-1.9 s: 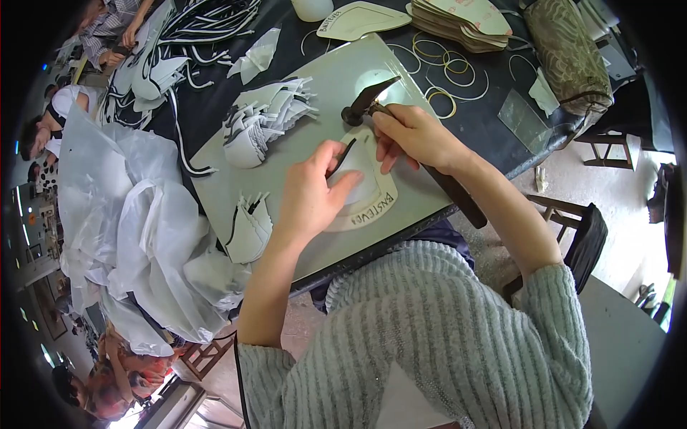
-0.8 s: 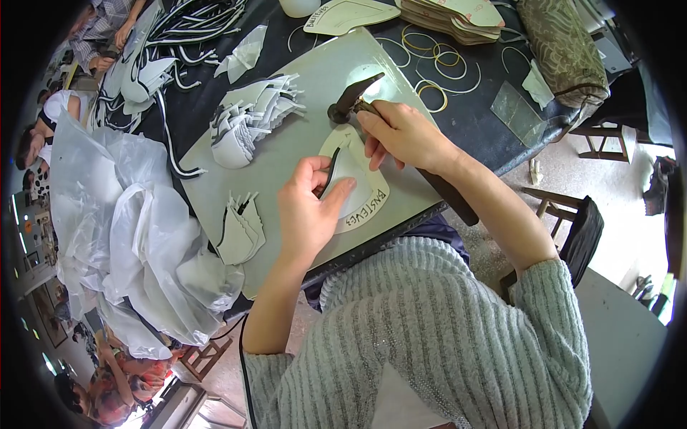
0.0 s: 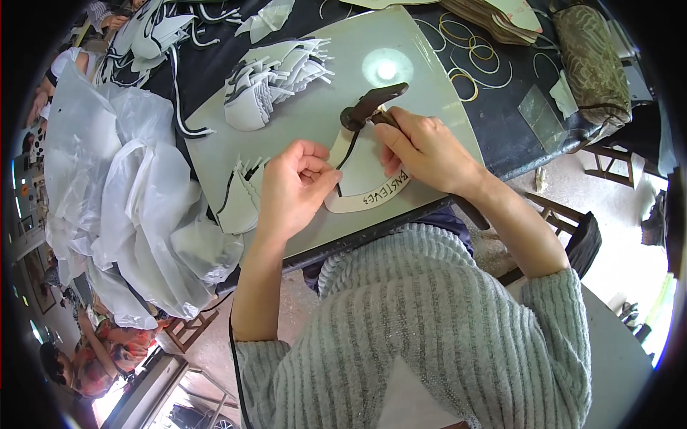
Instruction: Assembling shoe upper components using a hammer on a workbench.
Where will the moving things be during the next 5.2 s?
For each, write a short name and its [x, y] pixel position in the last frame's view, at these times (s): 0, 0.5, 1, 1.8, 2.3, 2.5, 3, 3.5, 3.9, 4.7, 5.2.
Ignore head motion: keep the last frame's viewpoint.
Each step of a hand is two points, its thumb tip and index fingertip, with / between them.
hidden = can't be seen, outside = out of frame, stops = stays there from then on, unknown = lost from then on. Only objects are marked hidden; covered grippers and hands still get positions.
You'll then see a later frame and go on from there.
wooden-handled hammer: [381, 117] [394, 110] [408, 108] [392, 121] [429, 99] [423, 103] [422, 124] [414, 137] [416, 135] [409, 141] [414, 131]
cream template with handwritten label: [366, 177] [370, 170] [377, 165] [377, 174] [379, 165] stops
white shoe piece with black trim: [362, 168] [365, 165] [371, 162] [370, 168] [377, 159] [377, 160] [376, 164] [382, 167] [385, 166] stops
left hand: [334, 172]/[324, 157] [343, 172]/[328, 159] [355, 178]/[339, 165] [348, 174]/[346, 172] [377, 189]/[384, 170] [379, 191]/[388, 168] [371, 158]/[363, 135] [379, 151]/[374, 142] [376, 154]/[377, 142] [378, 165]/[380, 148] [380, 157]/[373, 149]
right hand: [379, 127]/[393, 143] [393, 118]/[395, 142] [403, 116]/[395, 131] [392, 133]/[394, 140] [427, 115]/[441, 119] [420, 122]/[442, 124] [422, 141]/[448, 134] [419, 152]/[444, 145] [422, 150]/[446, 144] [416, 152]/[441, 142] [419, 144]/[443, 137]

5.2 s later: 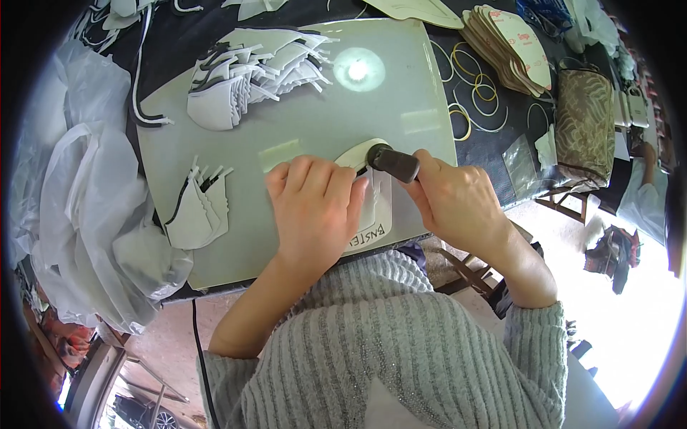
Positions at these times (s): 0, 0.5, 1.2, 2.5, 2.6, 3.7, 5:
wooden-handled hammer: [399, 165] [400, 163] [395, 176] [385, 185] [383, 186] [389, 197] [387, 195]
white shoe piece with black trim: [363, 202] [363, 201] [360, 204] [359, 209] [358, 209] [359, 212] [357, 218]
left hand: [356, 185]/[351, 177] [346, 196]/[356, 179] [342, 204]/[348, 184] [345, 215]/[343, 191] [345, 215]/[343, 191] [341, 219]/[342, 200] [325, 222]/[335, 209]
right hand: [403, 181]/[428, 177] [404, 182]/[429, 178] [397, 192]/[424, 187] [388, 206]/[416, 202] [387, 205]/[415, 202] [397, 210]/[404, 196] [382, 212]/[408, 201]

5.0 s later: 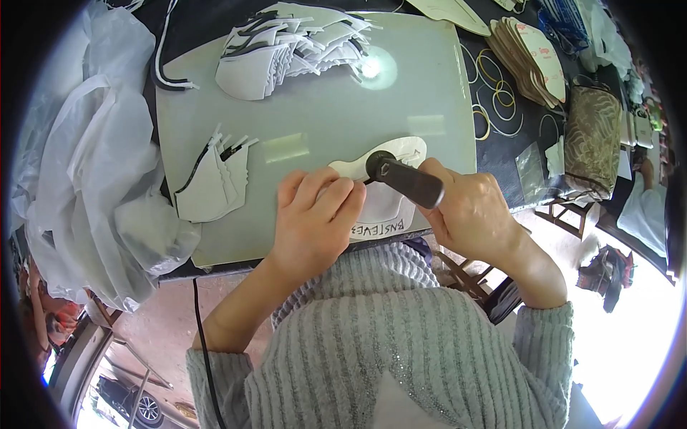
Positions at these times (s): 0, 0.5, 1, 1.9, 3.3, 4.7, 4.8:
wooden-handled hammer: [411, 182] [395, 190] [388, 203] [364, 186] [424, 118] [475, 144] [475, 144]
cream template with handwritten label: [378, 196] [374, 197] [374, 196] [366, 193] [366, 187] [360, 188] [361, 191]
white shoe piece with black trim: [378, 203] [370, 206] [367, 208] [363, 205] [367, 188] [356, 191] [358, 197]
left hand: [345, 204]/[357, 191] [333, 209]/[346, 193] [332, 206]/[346, 193] [340, 199]/[315, 177] [329, 177]/[327, 147] [349, 129]/[345, 123] [362, 148]/[353, 139]
right hand: [405, 198]/[430, 190] [406, 197]/[430, 184] [397, 210]/[418, 190] [377, 199]/[404, 188] [424, 143]/[440, 151] [393, 213]/[389, 185] [390, 215]/[387, 185]

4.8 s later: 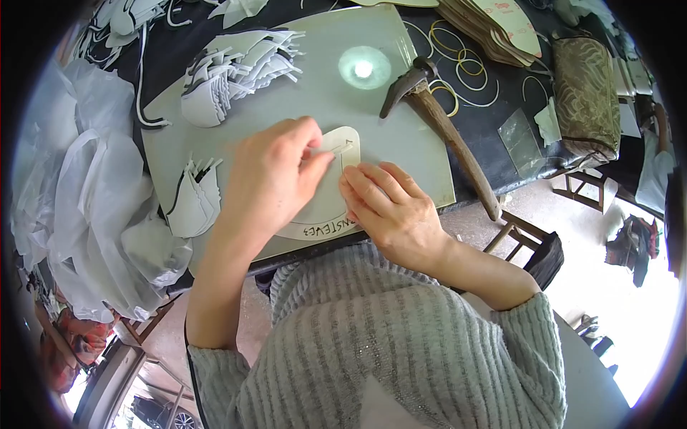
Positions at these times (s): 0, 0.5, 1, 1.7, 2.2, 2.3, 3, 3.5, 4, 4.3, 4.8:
wooden-handled hammer: [441, 128] [441, 128] [441, 128] [441, 128] [441, 128] [441, 128] [441, 128] [438, 115] [380, 170] [373, 162] [386, 106]
white shoe piece with black trim: [322, 199] [322, 199] [325, 199] [330, 199] [347, 198] [343, 198] [337, 204] [336, 192] [340, 195] [334, 194] [332, 185]
left hand: [315, 152]/[303, 145] [298, 149]/[297, 143] [334, 180]/[335, 173] [311, 205]/[318, 177] [322, 211]/[327, 176] [321, 211]/[327, 175] [315, 217]/[323, 185] [315, 217]/[315, 191] [316, 216]/[316, 191] [315, 216]/[317, 191] [346, 190]/[319, 195]
right hand: [360, 213]/[348, 183] [356, 217]/[345, 187] [366, 221]/[356, 198] [365, 178]/[345, 164] [368, 188]/[346, 167] [369, 190]/[345, 166] [366, 188]/[335, 166] [445, 133]/[446, 102] [381, 182]/[407, 176] [375, 180]/[408, 176] [382, 128]/[388, 151]

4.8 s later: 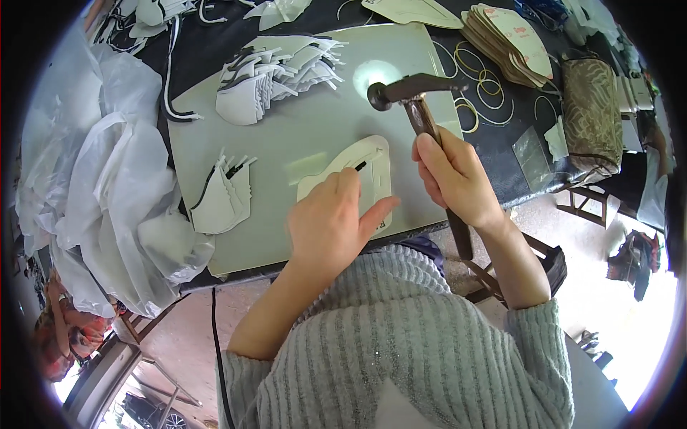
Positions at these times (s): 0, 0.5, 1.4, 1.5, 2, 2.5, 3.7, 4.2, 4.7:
wooden-handled hammer: [422, 120] [395, 115] [410, 126] [411, 129] [402, 107] [395, 123] [383, 137] [379, 138] [361, 145]
cream template with handwritten label: [356, 191] [348, 190] [348, 190] [348, 190] [348, 190] [348, 190] [349, 192] [348, 192] [343, 196]
white shoe piece with black trim: [363, 191] [321, 194] [219, 206] stops
white shoe piece with black trim: hidden hidden [242, 102] [250, 100] [325, 158] [348, 180] [349, 185] [347, 188] [340, 191]
left hand: [378, 196]/[353, 198] [371, 187]/[358, 194] [245, 107]/[229, 82] [248, 110]/[233, 88] [332, 164]/[317, 140] [356, 189]/[340, 166] [331, 190]/[320, 195] [331, 196]/[318, 199] [322, 207]/[310, 211]
right hand: [419, 139]/[421, 161] [391, 128]/[393, 146] [408, 137]/[403, 160] [407, 141]/[403, 164] [401, 119]/[393, 144] [394, 138]/[391, 160] [383, 157]/[382, 173] [381, 159]/[385, 174] [359, 169]/[369, 179]

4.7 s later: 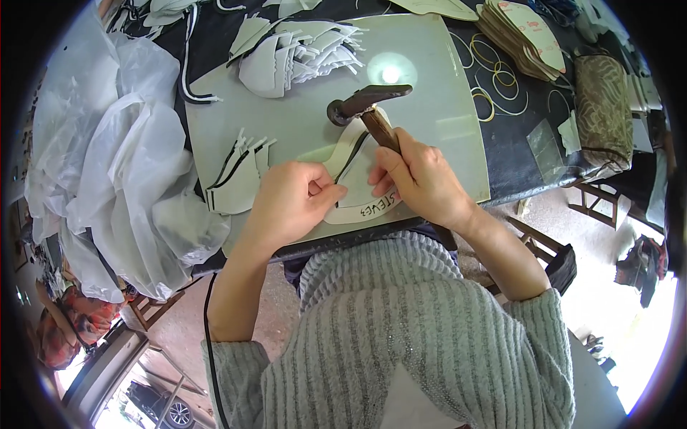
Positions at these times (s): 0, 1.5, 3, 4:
wooden-handled hammer: [379, 129] [425, 151] [429, 156] [427, 157]
cream template with handwritten label: [360, 180] [375, 177] [377, 179] [381, 178]
white shoe piece with black trim: [357, 174] [377, 175] [381, 176] [383, 175]
left hand: [339, 190]/[327, 194] [375, 165]/[370, 146] [366, 179]/[368, 156] [368, 186]/[366, 162]
right hand: [377, 152]/[386, 162] [431, 166]/[457, 162] [430, 169]/[459, 164] [427, 176]/[456, 176]

